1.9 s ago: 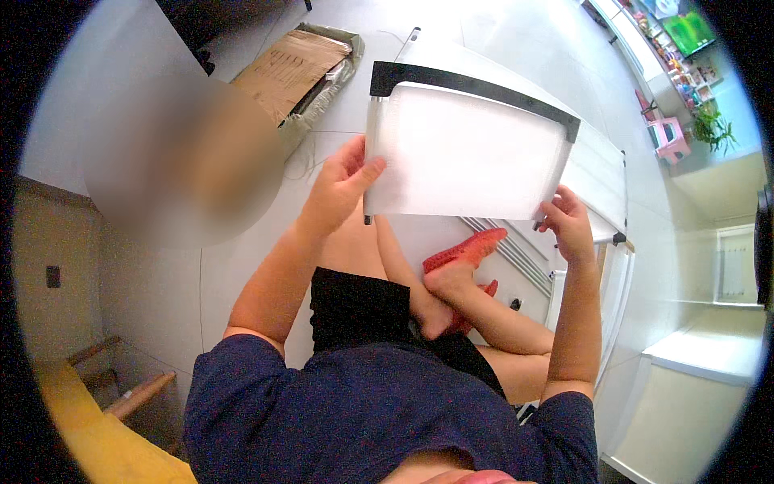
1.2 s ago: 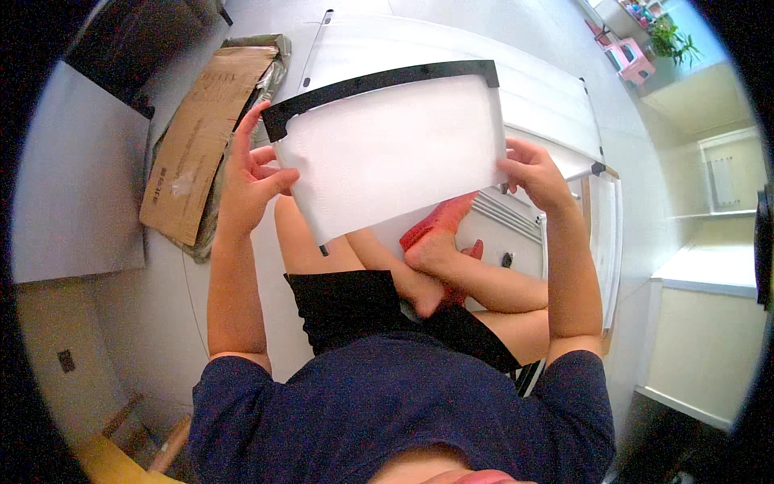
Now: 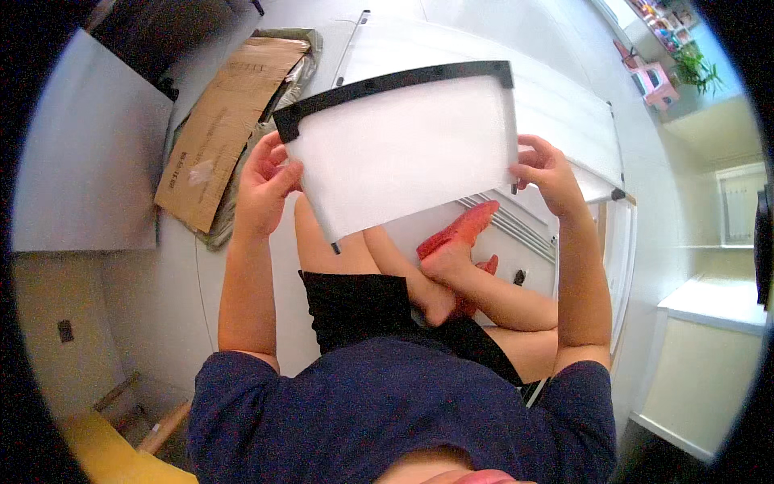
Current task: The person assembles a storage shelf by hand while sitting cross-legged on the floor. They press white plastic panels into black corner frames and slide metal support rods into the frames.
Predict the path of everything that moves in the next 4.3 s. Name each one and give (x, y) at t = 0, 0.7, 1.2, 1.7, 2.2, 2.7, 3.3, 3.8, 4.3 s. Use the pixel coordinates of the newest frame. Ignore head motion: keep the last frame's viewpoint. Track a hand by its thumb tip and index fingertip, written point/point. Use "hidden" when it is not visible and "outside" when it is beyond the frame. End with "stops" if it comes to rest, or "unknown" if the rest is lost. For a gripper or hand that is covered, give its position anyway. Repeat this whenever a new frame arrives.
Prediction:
white side panel with rods and black frame attached: (402, 151) (302, 25) (303, 45) (324, 52) (361, 55) (361, 54) (349, 57) (343, 62) (334, 65)
left hand: (300, 161)/(293, 131) (283, 84)/(284, 75) (315, 100)/(310, 86) (330, 114)/(323, 105) (332, 114)/(328, 98) (329, 120)/(326, 102) (335, 121)/(326, 104) (331, 118)/(324, 104) (330, 125)/(323, 108)
right hand: (514, 166)/(511, 142) outside outside outside outside outside outside stops

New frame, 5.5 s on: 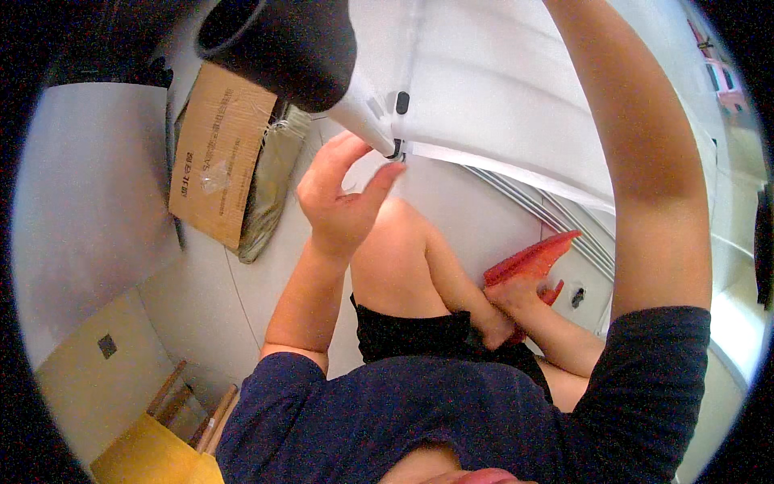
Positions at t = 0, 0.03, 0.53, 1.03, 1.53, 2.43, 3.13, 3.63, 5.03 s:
white side panel with rods and black frame attached: (345, 58) (347, 57) (363, 50) (402, 12) outside outside outside hidden outside

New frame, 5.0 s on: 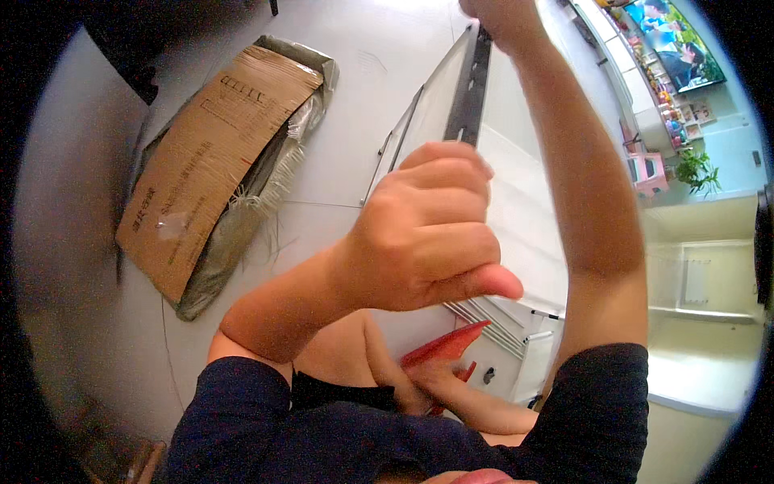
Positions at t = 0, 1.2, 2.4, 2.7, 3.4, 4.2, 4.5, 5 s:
white side panel with rods and black frame attached: (443, 103) (421, 160) (370, 76) stops
black plastic corner frame: hidden hidden (511, 474) (511, 474) (508, 467) (548, 433) (550, 399) (555, 407)
left hand: (519, 301)/(485, 258) (377, 237)/(366, 218) (313, 151)/(306, 151) (316, 147)/(299, 148) (345, 265)/(344, 245) (343, 269)/(340, 254) (343, 276)/(341, 266) (345, 277)/(344, 268)
right hand: outside (571, 364)/(568, 377) (518, 457)/(519, 459) (476, 458)/(484, 457) (484, 453)/(489, 453) (540, 407)/(534, 409) (524, 383)/(523, 391) (528, 391)/(530, 397)

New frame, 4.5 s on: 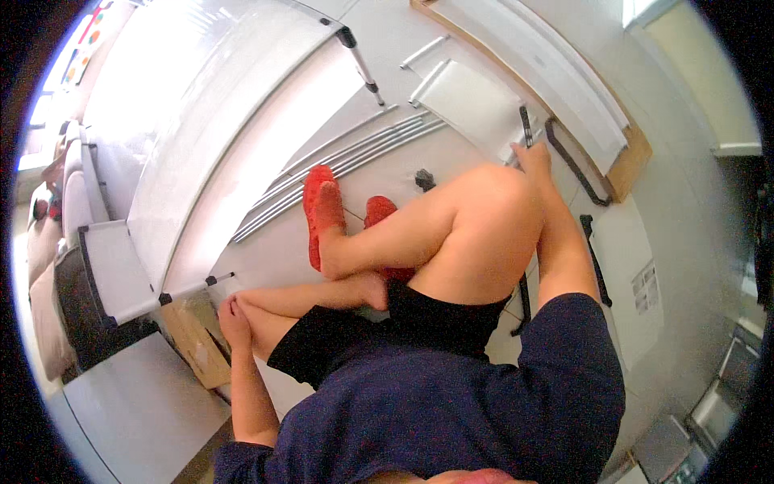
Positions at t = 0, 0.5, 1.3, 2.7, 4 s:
black plastic corner frame: (528, 136) (544, 135) (279, 361) (195, 381) (204, 380)
white panel with two metal rods: (474, 106) (490, 111) (349, 194) (275, 310) (267, 311)
left hand: (235, 302)/(235, 297) (239, 299)/(238, 295) (307, 210)/(315, 184) (250, 295)/(250, 284) (248, 306)/(248, 299)
right hand: (517, 145)/(534, 149) (530, 146)/(548, 146) (441, 244)/(462, 139) (315, 287)/(301, 233) (323, 300)/(315, 247)

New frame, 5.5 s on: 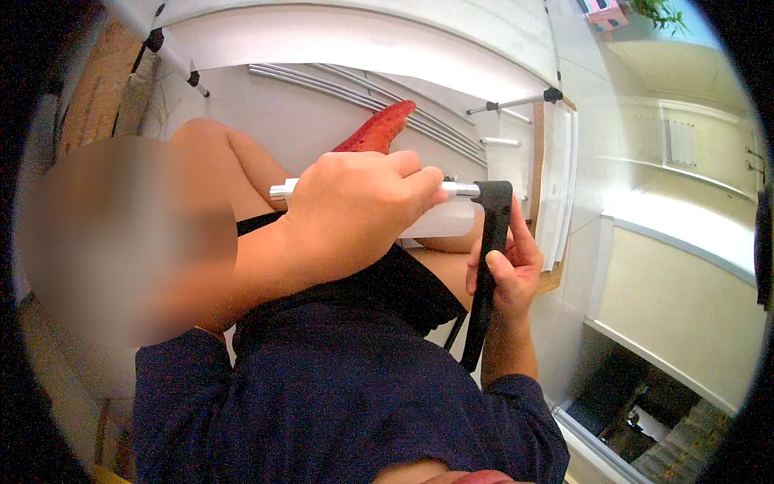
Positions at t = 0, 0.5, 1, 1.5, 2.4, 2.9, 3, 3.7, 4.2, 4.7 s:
black plastic corner frame: (489, 269) (483, 270) (506, 300) (486, 308) (507, 298) (493, 311) (493, 309) (492, 277) (519, 207) (583, 196)
white panel with two metal rods: (429, 215) (423, 215) (409, 242) (402, 266) (431, 254) (428, 268) (430, 271) (414, 237) (411, 123) (443, 45)
left hand: (432, 197)/(424, 185) (426, 197)/(423, 178) (398, 274)/(399, 197) (367, 291)/(346, 265) (361, 247)/(356, 221) (379, 285)/(352, 262) (382, 281)/(353, 259) (372, 208)/(337, 194) (304, 80)/(339, 59) (413, 148)/(428, 116)
right hand: (492, 253)/(511, 194) (485, 242)/(508, 182) (536, 277)/(547, 250) (511, 293)/(500, 270) (517, 283)/(505, 264) (493, 291)/(494, 276) (492, 288)/(492, 275) (554, 229)/(489, 201) (509, 261)/(490, 244) (572, 245)/(538, 216)

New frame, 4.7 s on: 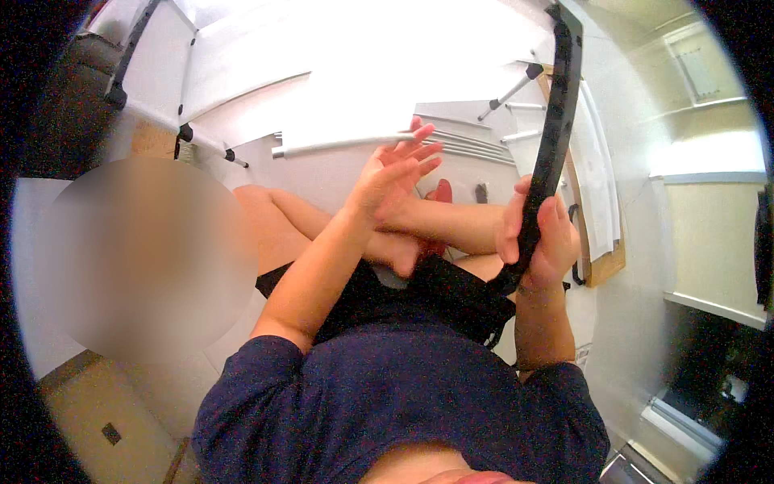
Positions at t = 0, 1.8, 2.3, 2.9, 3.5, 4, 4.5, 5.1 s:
black plastic corner frame: (554, 145) (534, 159) (535, 161) (549, 146) (533, 141) (505, 138) (448, 120) (441, 138)
white panel with two metal rods: (387, 73) (439, 137) (443, 136) (453, 133) (435, 138) (416, 132) (373, 126) (372, 163)
left hand: (410, 164)/(418, 134) (441, 234)/(437, 219) (440, 224)/(437, 223) (341, 159)/(355, 190) (347, 171)/(368, 210) (337, 175)/(355, 206) (320, 180)/(345, 207) (357, 250)/(362, 249)
right hand: (559, 196)/(521, 182) (537, 169)/(518, 158) (538, 169)/(519, 156) (541, 171)/(524, 159) (522, 171)/(508, 160) (495, 162)/(484, 157) (449, 203)/(448, 187) (457, 235)/(456, 228)

